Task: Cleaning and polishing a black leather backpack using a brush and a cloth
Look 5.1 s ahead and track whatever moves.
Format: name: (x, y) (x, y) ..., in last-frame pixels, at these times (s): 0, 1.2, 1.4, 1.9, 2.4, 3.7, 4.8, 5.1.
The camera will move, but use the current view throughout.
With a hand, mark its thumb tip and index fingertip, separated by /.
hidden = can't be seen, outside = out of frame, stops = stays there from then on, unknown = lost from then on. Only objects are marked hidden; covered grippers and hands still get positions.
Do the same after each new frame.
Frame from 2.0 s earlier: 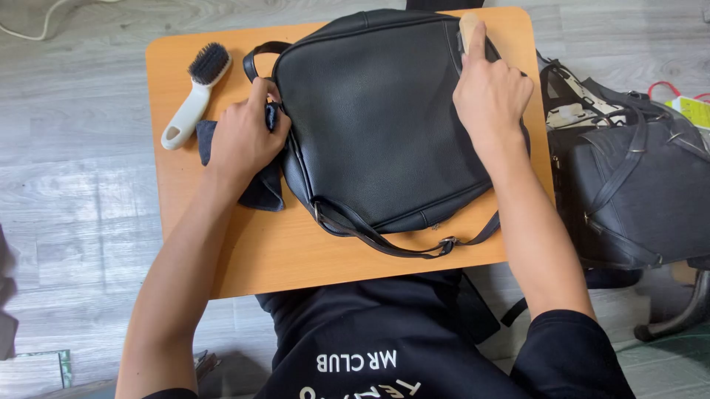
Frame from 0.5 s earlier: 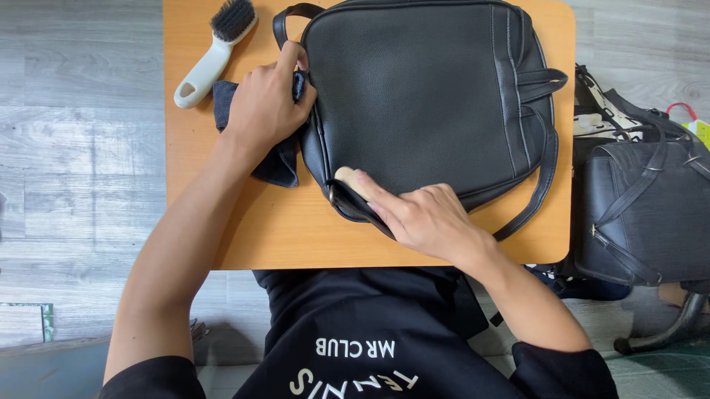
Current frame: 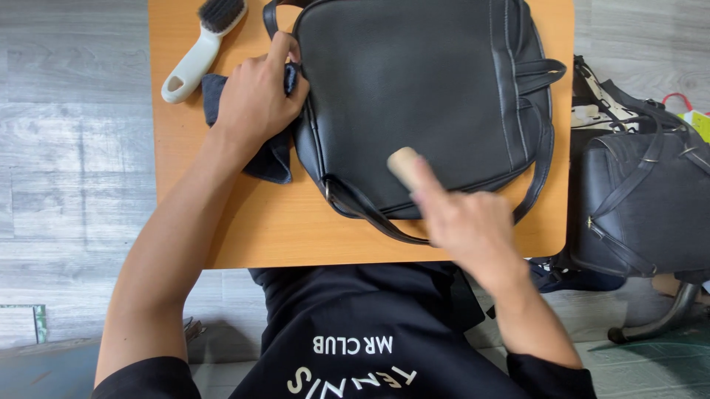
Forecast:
small wooden brush: (413, 175) (345, 79) (322, 27) (344, 159) (385, 14) (353, 81) (458, 55) (376, 137)
right hand: (419, 194)/(416, 156) (373, 106)/(337, 59) (342, 60)/(320, 8) (382, 169)/(335, 143) (394, 46)/outside (365, 104)/(346, 60) (466, 91)/(456, 33) (396, 157)/(367, 120)

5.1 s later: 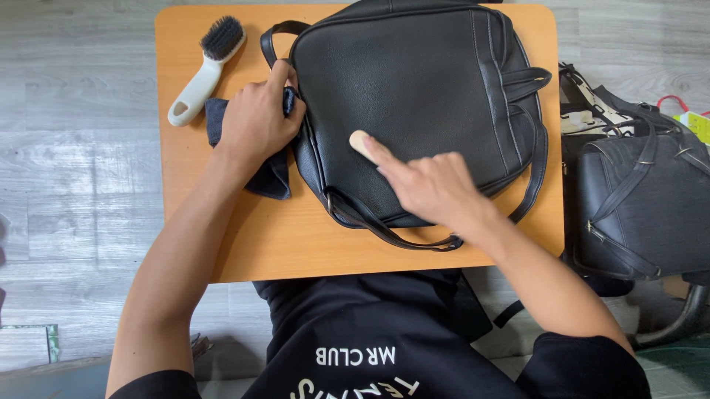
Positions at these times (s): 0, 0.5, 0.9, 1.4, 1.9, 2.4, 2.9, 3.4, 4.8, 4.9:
small wooden brush: (372, 150) (425, 81) (416, 94) (417, 90) (417, 90) (417, 89) (416, 88) (426, 84) (519, 50) (519, 47)
dark blue cloth: (264, 170) (257, 166) (289, 112) (302, 180) (290, 191) (298, 194) (325, 180) (334, 153) (373, 109) (367, 90)
left hand: (296, 100)/(289, 84) (289, 139)/(277, 113) (318, 71)/(304, 41) (354, 163)/(351, 148) (322, 163)/(324, 150) (341, 199)/(350, 191) (362, 153)/(374, 154) (383, 118)/(387, 121) (421, 56)/(426, 52) (395, 30)/(406, 26)
right hand: (392, 168)/(362, 134) (439, 112)/(432, 74) (427, 116)/(423, 82) (429, 112)/(424, 79) (428, 113)/(425, 79) (428, 111)/(425, 78) (429, 111)/(425, 80) (435, 108)/(434, 73) (518, 75)/(532, 46) (518, 73)/(529, 42)

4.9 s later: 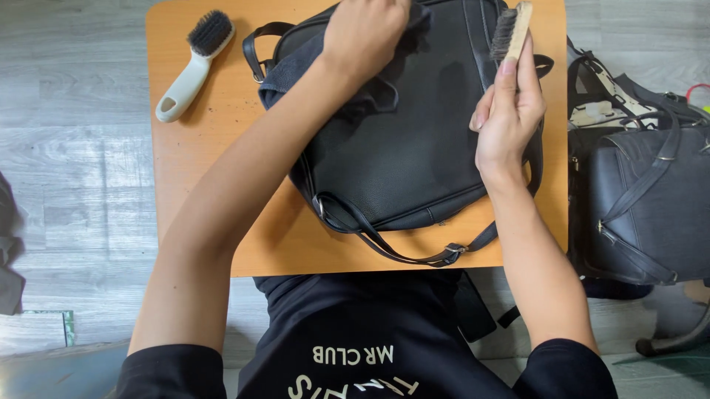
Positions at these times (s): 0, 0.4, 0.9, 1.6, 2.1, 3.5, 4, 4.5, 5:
small wooden brush: (513, 34) (521, 35) (510, 36) (518, 35) (512, 36) (533, 36) (535, 36) (540, 39) (530, 47)
dark blue cloth: (355, 83) (385, 62) (317, 96) (371, 98) (344, 81) (391, 128) (388, 143) (403, 141) (329, 145)
left hand: (382, 19)/(394, 15) (482, 11)/(484, 3) (337, 40)/(340, 40) (442, 91)/(438, 92) (413, 49)/(412, 49) (439, 181)/(441, 154) (423, 208)/(430, 183) (440, 206)/(444, 180) (339, 208)/(352, 200)
right hand: (511, 64)/(524, 29) (514, 67)/(537, 34) (506, 68)/(525, 35) (513, 69)/(533, 36) (510, 68)/(527, 32) (524, 72)/(549, 38) stops

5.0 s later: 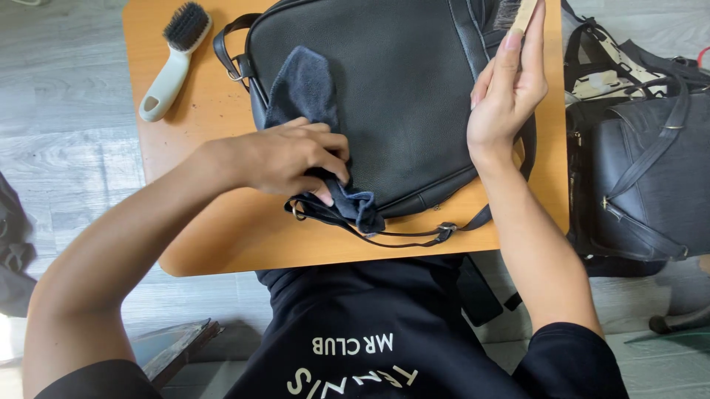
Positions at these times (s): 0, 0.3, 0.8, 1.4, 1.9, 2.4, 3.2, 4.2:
small wooden brush: (518, 13) (511, 11) (569, 5) (578, 14) (580, 4) (558, 2) outside outside
dark blue cloth: (314, 133) (373, 129) (450, 77) (364, 109) (473, 68) hidden hidden (407, 131)
left hand: (328, 197)/(341, 189) (392, 196)/(405, 183) (458, 92)/(481, 77) (362, 170)/(376, 166) (494, 98)/(499, 84) unknown
right hand: (516, 38)/(538, 1) (507, 40)/(532, 1) (553, 43)/(594, 5) (583, 16)/outside (584, 9)/outside (561, 18)/outside (561, 16)/outside (558, 18)/outside

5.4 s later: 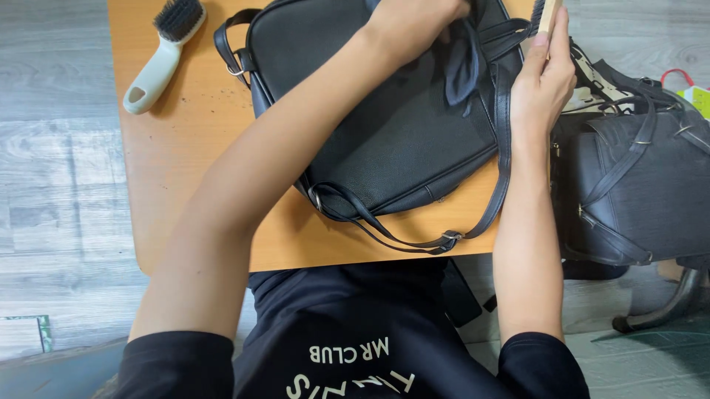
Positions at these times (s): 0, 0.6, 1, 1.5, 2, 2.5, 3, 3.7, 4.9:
black leather backpack: (379, 94) (379, 94) (379, 94) (379, 94) (388, 90) (383, 89) (377, 12) (374, 95) (376, 97)
small wooden brush: (544, 17) (548, 26) (597, 7) (476, 2) outside outside (512, 32) (502, 129) (543, 24)
dark blue cloth: (457, 53) (309, 78) (265, 61) (223, 74) (191, 171) (186, 166) stops
left hand: (432, 36)/(436, 34) (302, 108)/(299, 105) (248, 86)/(252, 80) (294, 125)/(261, 86) (205, 119)/(196, 111) (298, 112)/(240, 100) (236, 11)/outside (224, 130)/(255, 129) (337, 221)/(362, 187)
right hand: (545, 37)/(565, 10) (550, 37)/(568, 6) (593, 23)/outside (485, 35)/outside (489, 8)/(537, 17) (464, 36)/(530, 12) unknown

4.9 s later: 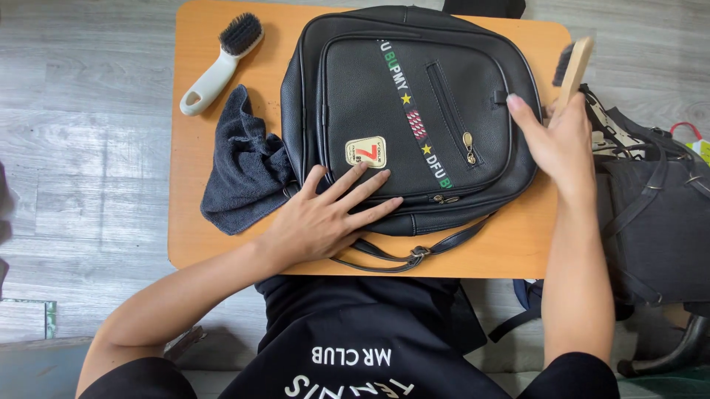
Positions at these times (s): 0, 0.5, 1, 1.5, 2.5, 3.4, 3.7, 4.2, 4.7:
black leather backpack: (413, 120) (433, 124) (444, 133) (442, 140) (436, 116) stops
small wooden brush: (572, 70) (595, 67) (595, 78) (589, 82) (587, 81) (414, 83) (437, 69) (390, 113) (418, 83)
dark blue cloth: (244, 166) (244, 166) (244, 166) (244, 166) (244, 166) (244, 166) (244, 166) (242, 148) (281, 103)
left hand: (370, 230)/(400, 200) (348, 258)/(374, 250) (333, 248)/(340, 235) (332, 241)/(341, 237) (341, 186)/(378, 173) (394, 186)/(398, 166) (313, 107)/(306, 71) (244, 156)/(249, 123) (317, 92)/(301, 72)
right hand: (513, 102)/(549, 111) (547, 97)/(551, 92) (555, 106)/(561, 107) (551, 109)/(565, 115) (564, 100)/(578, 118) (428, 117)/(420, 68) (434, 103)/(427, 61) (409, 130)/(394, 102) (423, 113)/(410, 74)

